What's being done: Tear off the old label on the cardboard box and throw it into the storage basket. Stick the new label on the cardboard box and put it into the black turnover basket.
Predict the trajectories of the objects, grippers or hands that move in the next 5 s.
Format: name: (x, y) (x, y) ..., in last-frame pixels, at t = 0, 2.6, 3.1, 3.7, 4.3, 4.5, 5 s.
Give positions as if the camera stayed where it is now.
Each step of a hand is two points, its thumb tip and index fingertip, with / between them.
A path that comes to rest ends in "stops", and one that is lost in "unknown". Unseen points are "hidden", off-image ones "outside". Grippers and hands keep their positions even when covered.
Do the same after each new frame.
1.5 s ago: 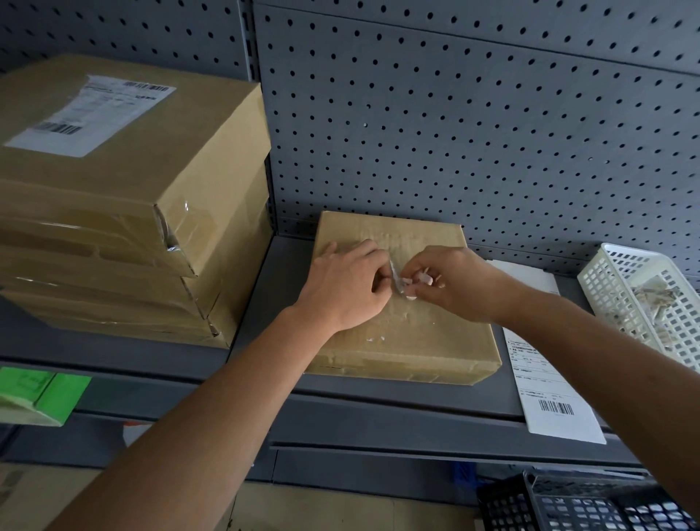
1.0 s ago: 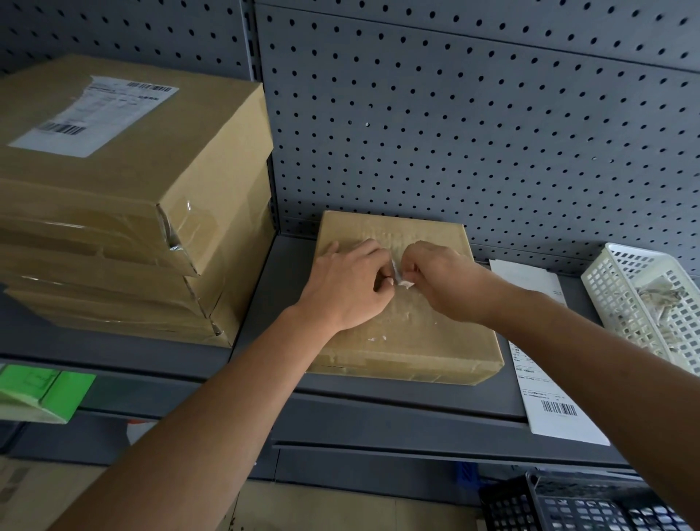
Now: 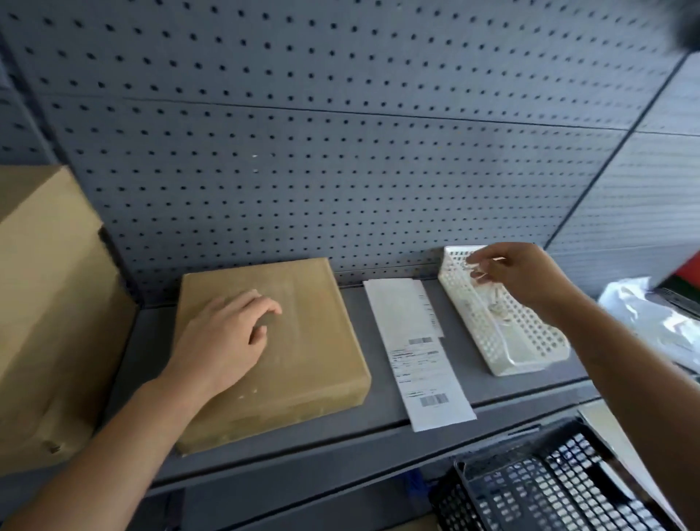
whole white shipping label: (427, 381) (427, 381) (427, 381) (427, 381) (427, 381) (418, 409) (403, 351)

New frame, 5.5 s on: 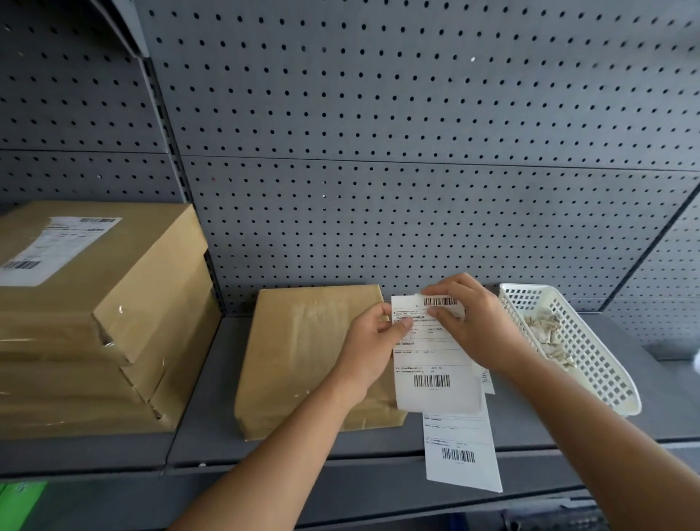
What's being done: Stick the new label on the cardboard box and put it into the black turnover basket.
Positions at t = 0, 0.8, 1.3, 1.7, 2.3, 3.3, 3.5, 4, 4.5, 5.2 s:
whole white shipping label: (433, 354) (447, 367) (447, 376) (442, 380) (442, 373) (487, 316) (510, 302) (567, 293) (417, 328) (317, 339)
translucent label backing paper: hidden hidden hidden hidden hidden (428, 343) (437, 340) (449, 393) (467, 478) (467, 478)
left hand: (410, 319)/(410, 316) (418, 303)/(422, 314) (419, 316)/(423, 326) (421, 319)/(422, 328) (420, 318)/(421, 326) (406, 336)/(418, 340) (414, 339)/(422, 351) (431, 325)/(426, 331) (388, 273)/(410, 290) (299, 318)/(301, 308)
right hand: (433, 308)/(426, 293) (431, 317)/(423, 305) (430, 321)/(423, 313) (430, 326)/(426, 317) (431, 323)/(431, 321) (537, 265)/(534, 262) (557, 243)/(559, 238) (566, 231)/(572, 224) (433, 273)/(430, 270) (343, 326)/(342, 322)

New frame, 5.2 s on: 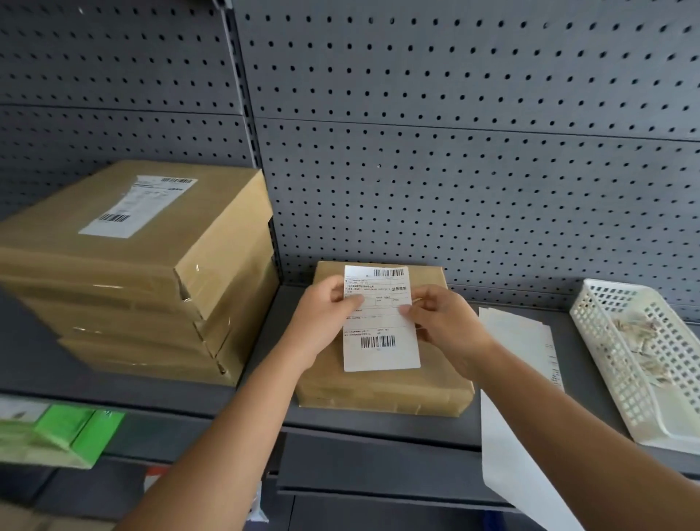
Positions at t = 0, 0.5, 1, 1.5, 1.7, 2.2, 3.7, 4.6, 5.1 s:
cardboard box with tape residue: (383, 342) (383, 342) (383, 342) (383, 342) (383, 342) (383, 342) (383, 342) (523, 308) outside
whole white shipping label: (380, 317) (378, 312) (381, 318) (378, 315) (378, 315) (378, 315) (378, 315) (530, 290) outside
left hand: (359, 294)/(362, 283) (357, 296)/(351, 283) (360, 300)/(355, 269) (370, 302)/(368, 274) (366, 301)/(363, 272) (371, 321)/(371, 291) (322, 334)/(290, 310) (459, 308)/(454, 288) outside
right hand: (404, 307)/(403, 302) (404, 302)/(408, 282) (401, 303)/(409, 282) (378, 304)/(379, 278) (391, 304)/(395, 279) (381, 322)/(375, 295) (452, 350)/(478, 322) (630, 360)/(634, 337) outside

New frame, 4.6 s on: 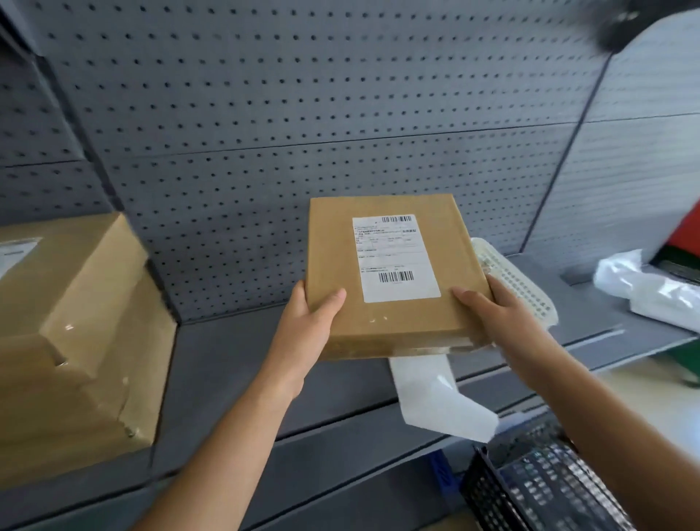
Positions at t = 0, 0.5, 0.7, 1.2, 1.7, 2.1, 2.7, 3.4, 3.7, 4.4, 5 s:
cardboard box with tape residue: (392, 272) (692, 301) outside outside outside (639, 471) (605, 486) (593, 500) (598, 494) (617, 491) (617, 491)
whole white shipping label: (394, 257) outside outside outside outside (642, 466) (605, 482) (591, 498) (597, 493) (607, 495) (607, 495)
left hand: (347, 285)/(341, 272) (624, 290)/(608, 278) outside/(691, 305) outside (653, 417)/(630, 405) (589, 435)/(582, 425) (561, 456)/(556, 444) (550, 475)/(544, 457) (562, 466)/(556, 449) (679, 417)/(673, 409) outside/(689, 260)
right hand: (466, 286)/(467, 270) outside outside outside outside (666, 517)/(677, 522) (629, 530)/(637, 530) outside (611, 517)/outside outside outside

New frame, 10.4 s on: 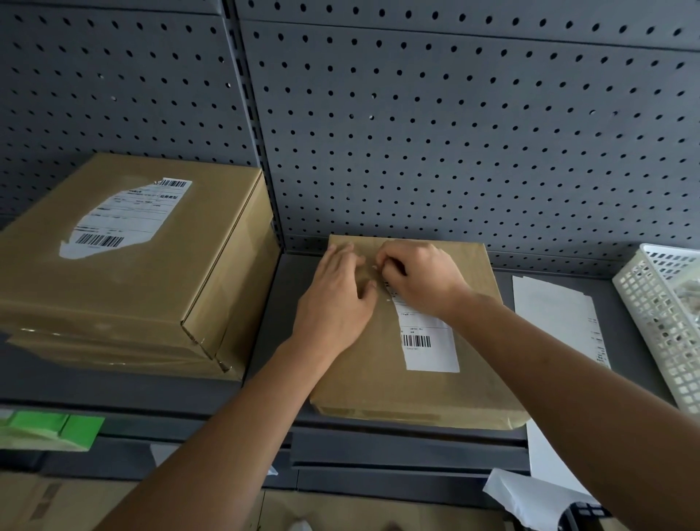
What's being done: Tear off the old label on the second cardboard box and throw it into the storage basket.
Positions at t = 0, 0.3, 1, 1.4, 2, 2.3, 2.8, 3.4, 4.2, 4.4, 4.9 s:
right hand: (391, 262)/(379, 269) (390, 263)/(378, 270) (389, 258)/(374, 265) (392, 259)/(377, 268) (390, 258)/(373, 265) (387, 259)/(370, 261) (387, 268)/(377, 267) (385, 267)/(381, 267) (416, 272)/(413, 277) (430, 270)/(421, 263) (427, 282)/(415, 288)

